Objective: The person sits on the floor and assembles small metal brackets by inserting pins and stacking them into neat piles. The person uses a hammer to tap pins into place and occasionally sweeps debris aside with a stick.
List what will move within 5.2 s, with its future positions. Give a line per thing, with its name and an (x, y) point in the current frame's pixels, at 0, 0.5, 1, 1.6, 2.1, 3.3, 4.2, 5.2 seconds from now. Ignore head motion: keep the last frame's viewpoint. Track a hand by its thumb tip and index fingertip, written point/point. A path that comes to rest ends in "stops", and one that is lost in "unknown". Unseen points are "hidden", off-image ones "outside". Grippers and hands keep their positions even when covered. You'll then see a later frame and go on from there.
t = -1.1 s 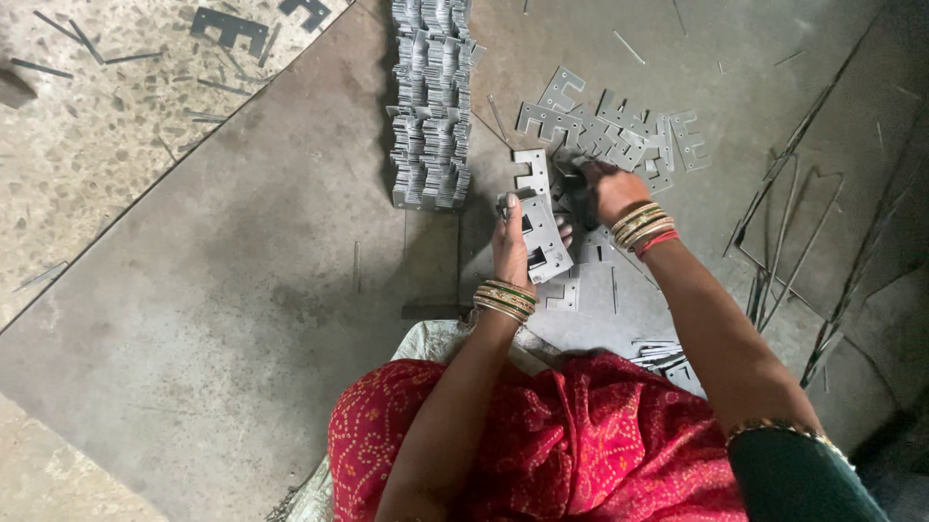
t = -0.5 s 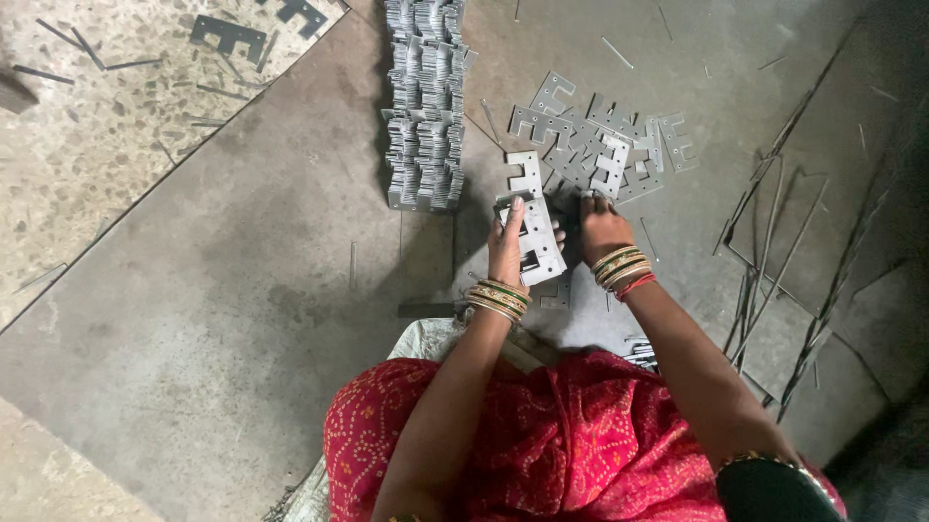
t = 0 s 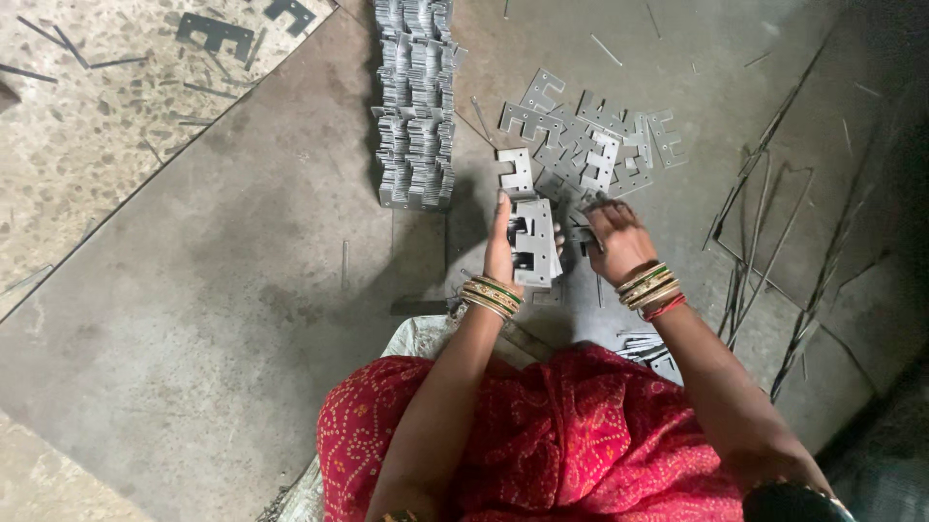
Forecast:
E-shaped metal plate: (584, 236) (584, 214) hidden hidden hidden hidden hidden hidden
E-shaped metal plate: hidden hidden hidden hidden hidden hidden (629, 284) (574, 234)
left hand: (502, 195)/(544, 207) (505, 194)/(529, 204) (484, 192)/(529, 200) (501, 195)/(511, 190) (521, 210)/(518, 202) (505, 192)/(523, 200) (501, 187)/(531, 197) (544, 226)/(539, 214)
right hand: (592, 239)/(588, 208) (608, 230)/(609, 209) (560, 231)/(556, 209) (563, 252)/(567, 221) (534, 270)/(530, 244) (584, 228)/(598, 221) (627, 297)/(635, 287) (567, 248)/(574, 213)

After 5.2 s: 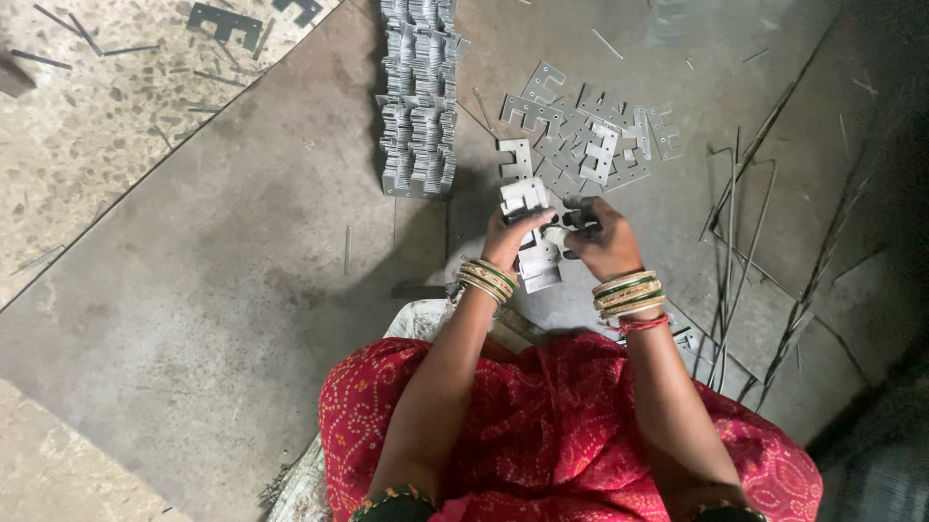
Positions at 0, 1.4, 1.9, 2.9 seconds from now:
stack of E-shaped metal plates: (533, 235) (539, 249) (533, 217) (411, 208)
left hand: (545, 214)/(540, 202) (518, 196)/(521, 197) (576, 201)/(558, 194) (509, 177)/(507, 173)
right hand: (568, 236)/(574, 202) (536, 276)/(564, 229) (511, 243)/(523, 213) (452, 211)/(456, 153)

